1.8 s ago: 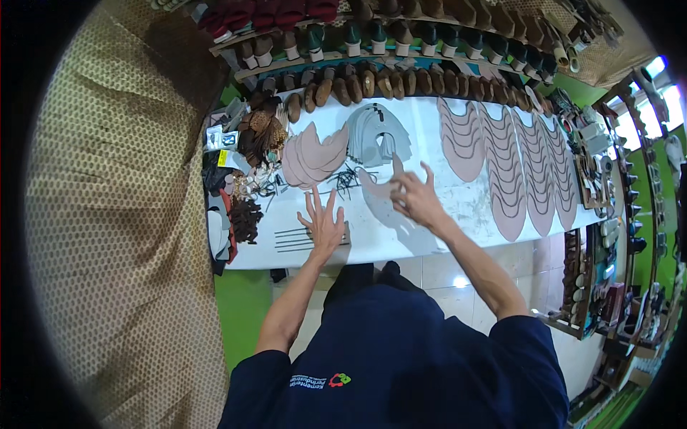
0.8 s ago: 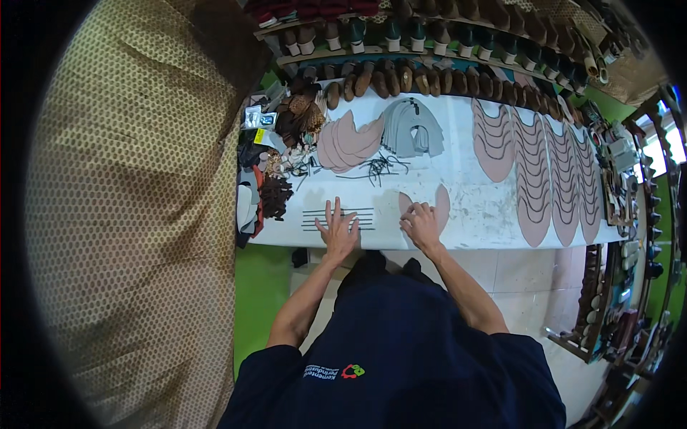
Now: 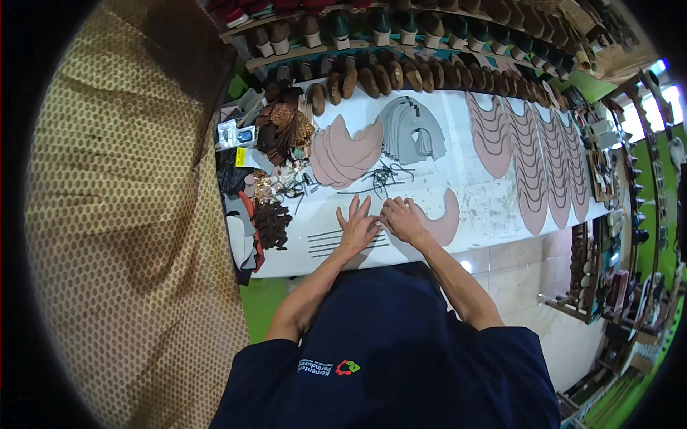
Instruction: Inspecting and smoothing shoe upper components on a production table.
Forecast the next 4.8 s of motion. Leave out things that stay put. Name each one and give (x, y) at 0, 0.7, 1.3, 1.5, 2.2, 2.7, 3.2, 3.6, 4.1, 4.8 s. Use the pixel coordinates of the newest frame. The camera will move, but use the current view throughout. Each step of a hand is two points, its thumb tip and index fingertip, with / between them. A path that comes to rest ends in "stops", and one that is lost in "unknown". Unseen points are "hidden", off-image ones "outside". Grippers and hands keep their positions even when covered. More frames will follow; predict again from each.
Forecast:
pink U-shaped shoe upper piece: (439, 228) (439, 228) (439, 228) (439, 228) (439, 228) (439, 228) (432, 226) (429, 228) stops
thin black strip: (362, 222) (447, 226) (454, 224) (454, 223) (455, 224) (455, 222) (456, 216) stops
left hand: (381, 229)/(379, 222) (409, 229)/(408, 226) (400, 222)/(402, 214) (397, 220)/(402, 210) (393, 217)/(404, 208) (395, 216)/(405, 207) (397, 214)/(403, 204) (395, 220)/(402, 211) (395, 219)/(402, 211) (398, 217)/(406, 204)
right hand: (384, 220)/(386, 215) (467, 233)/(469, 231) (479, 233)/(480, 234) (470, 224)/(472, 222) (413, 222)/(413, 221) (415, 222)/(415, 221) (414, 208)/(415, 205) stops

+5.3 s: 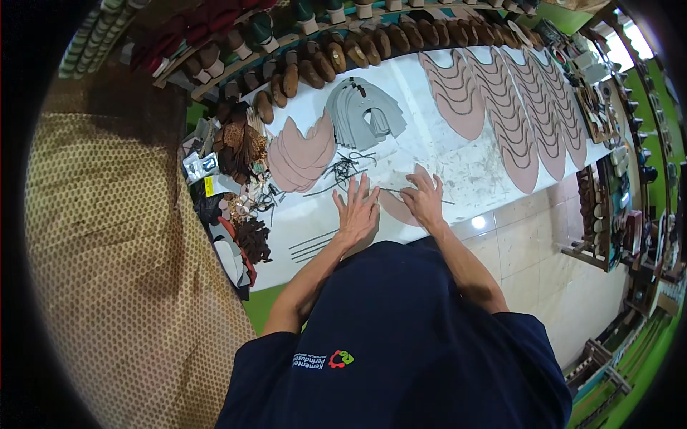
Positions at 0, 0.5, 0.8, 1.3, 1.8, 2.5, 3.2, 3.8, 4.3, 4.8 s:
thin black strip: (412, 194) (412, 196) (408, 196) (399, 197) (399, 199) (398, 199) (398, 199) (399, 199) (399, 199) (404, 203)
left hand: (377, 206)/(378, 188) (377, 206)/(378, 188) (379, 206)/(383, 189) (382, 206)/(384, 188) (381, 206)/(387, 188) (386, 207)/(389, 190) (385, 207)/(390, 191) stops
right hand: (403, 195)/(404, 190) (402, 196)/(405, 196) (402, 196)/(405, 197) (400, 201)/(403, 200) (399, 199)/(402, 200) (399, 200)/(402, 201) (396, 202)/(402, 201) (400, 201)/(402, 202) (400, 201)/(402, 201) (407, 209)/(410, 201)

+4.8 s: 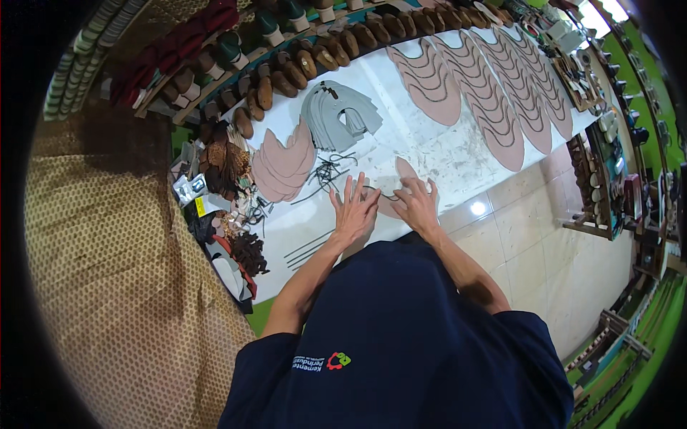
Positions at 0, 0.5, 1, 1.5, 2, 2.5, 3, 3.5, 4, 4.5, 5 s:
pink U-shaped shoe upper piece: (389, 209) (394, 210) (394, 210) (394, 210) (396, 210) (398, 210) (398, 210) (400, 208) (404, 206) stops
left hand: (375, 207)/(381, 190) (375, 207)/(383, 192) (376, 207)/(384, 193) (375, 207)/(383, 192) (373, 208)/(383, 194) (375, 211)/(387, 195) (381, 211)/(389, 197) (387, 213)/(390, 198) (386, 212)/(389, 200) (383, 215)/(387, 197) (388, 218)/(392, 197)
right hand: (394, 204)/(396, 195) (402, 205)/(403, 199) (398, 206)/(403, 203) (398, 204)/(403, 202) (400, 199)/(405, 197) (399, 196)/(405, 194) (400, 195)/(404, 192) (408, 206)/(412, 199) (424, 191)/(426, 189) (430, 184)/(430, 177) (435, 182)/(436, 177)

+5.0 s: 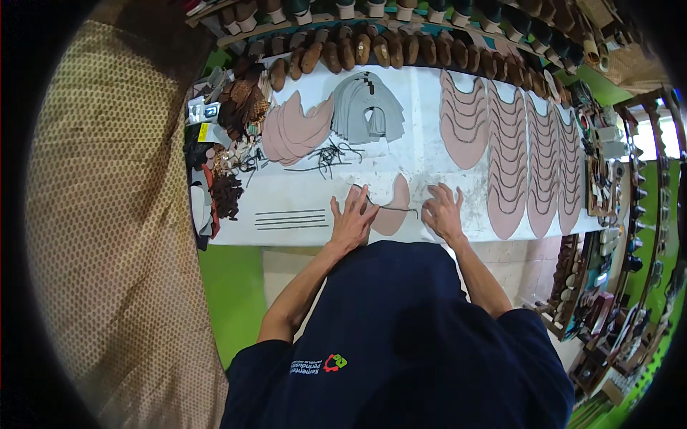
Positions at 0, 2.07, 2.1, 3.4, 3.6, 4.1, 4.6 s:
left hand: (364, 222)/(377, 206) (378, 222)/(380, 203) (378, 222)/(380, 203) (391, 218)/(389, 200) stops
right hand: (423, 211)/(425, 207) (402, 201)/(404, 200) (402, 201)/(404, 200) (402, 195)/(402, 193) (400, 194)/(399, 192) stops

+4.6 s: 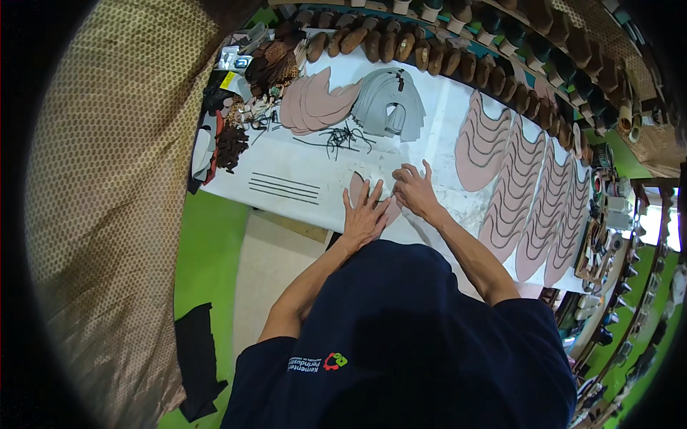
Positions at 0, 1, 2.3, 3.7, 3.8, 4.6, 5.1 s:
left hand: (388, 216)/(391, 199) (390, 213)/(390, 201) (389, 207)/(394, 194) (388, 200)/(395, 186) (388, 199)/(395, 184) (390, 204)/(392, 196) (389, 203)/(392, 197)

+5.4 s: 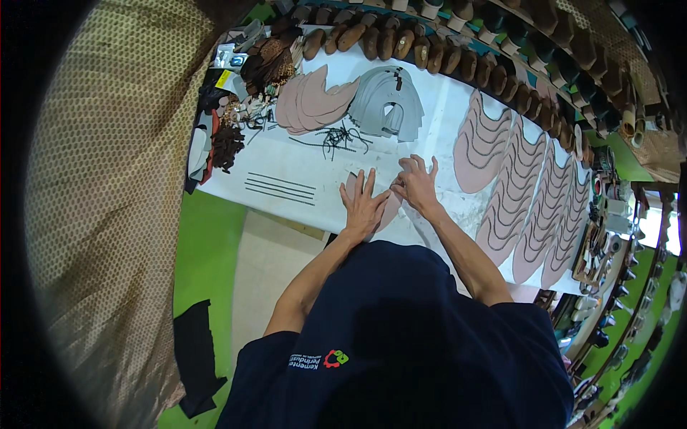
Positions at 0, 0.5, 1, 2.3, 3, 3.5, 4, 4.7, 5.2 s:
pink U-shaped shoe upper piece: (388, 212) (389, 212) (388, 213) (386, 212) (375, 215) (371, 214) (365, 213) (366, 212) (371, 212)
thin black strip: (388, 192) (389, 190) (388, 191) (386, 198) (375, 202) (373, 200) (366, 196) (368, 199) (374, 201)
left hand: (385, 202)/(391, 193) (387, 199)/(392, 190) (386, 198)/(391, 189) (379, 197)/(381, 179) (360, 211)/(361, 194) (357, 201)/(355, 179) (356, 195)/(356, 171) (356, 198)/(352, 168) (351, 209)/(346, 186)
right hand: (396, 187)/(400, 184) (397, 181)/(401, 179) (399, 181)/(403, 178) (407, 174)/(413, 167) (394, 207)/(389, 194) (384, 214)/(378, 201) (367, 209)/(365, 197) (379, 191)/(384, 182) (397, 205)/(404, 203)

